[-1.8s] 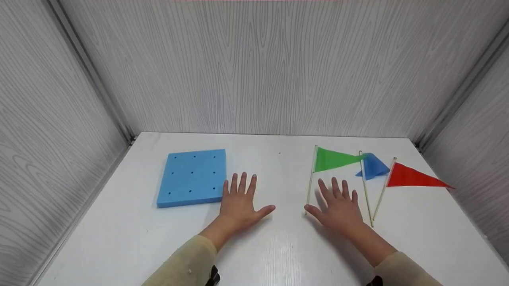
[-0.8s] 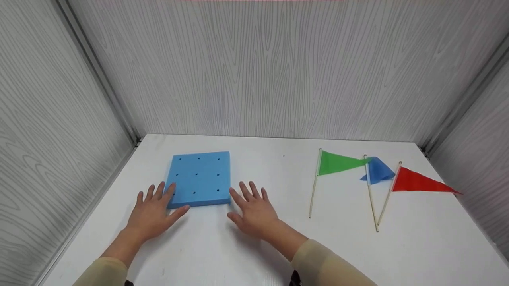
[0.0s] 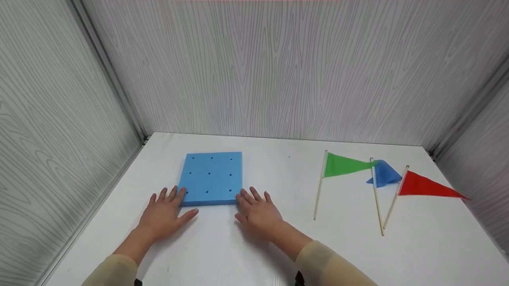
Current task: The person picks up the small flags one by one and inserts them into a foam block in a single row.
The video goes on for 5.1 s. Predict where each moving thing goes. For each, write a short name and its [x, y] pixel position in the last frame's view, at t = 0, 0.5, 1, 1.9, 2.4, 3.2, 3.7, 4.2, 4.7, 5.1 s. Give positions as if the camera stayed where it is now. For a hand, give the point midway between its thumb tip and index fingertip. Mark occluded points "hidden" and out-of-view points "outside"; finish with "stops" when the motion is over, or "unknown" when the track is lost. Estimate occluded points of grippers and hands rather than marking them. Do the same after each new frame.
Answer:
blue foam block: [211, 178] [239, 178] [261, 179] [279, 180] stops
left hand: [188, 195] [217, 195] [241, 195] [257, 194] [257, 186] unknown
right hand: [234, 201] [265, 202] [288, 204] [307, 205] [306, 204] [318, 195] [382, 180] [389, 193] [384, 198] [382, 200]

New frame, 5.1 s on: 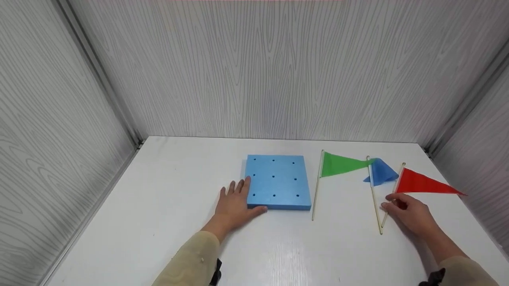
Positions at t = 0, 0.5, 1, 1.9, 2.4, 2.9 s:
red flag on a stick: [410, 185] [414, 185] [415, 185] [405, 181] [413, 164] [380, 116]
right hand: [379, 198] [382, 201] [390, 203] [391, 203] [403, 188] [353, 159]

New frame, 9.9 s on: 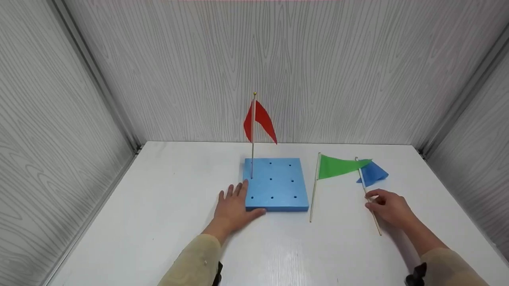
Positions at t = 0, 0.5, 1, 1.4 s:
blue flag on a stick: [369, 180] [364, 179] [369, 166] [359, 139]
right hand: [361, 197] [366, 195] [373, 184] [358, 166]

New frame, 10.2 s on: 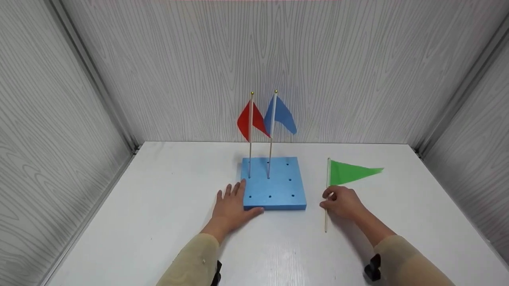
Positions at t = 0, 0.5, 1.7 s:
green flag on a stick: [340, 176] [337, 174] [313, 118]
right hand: [319, 197] [324, 196] [305, 152]

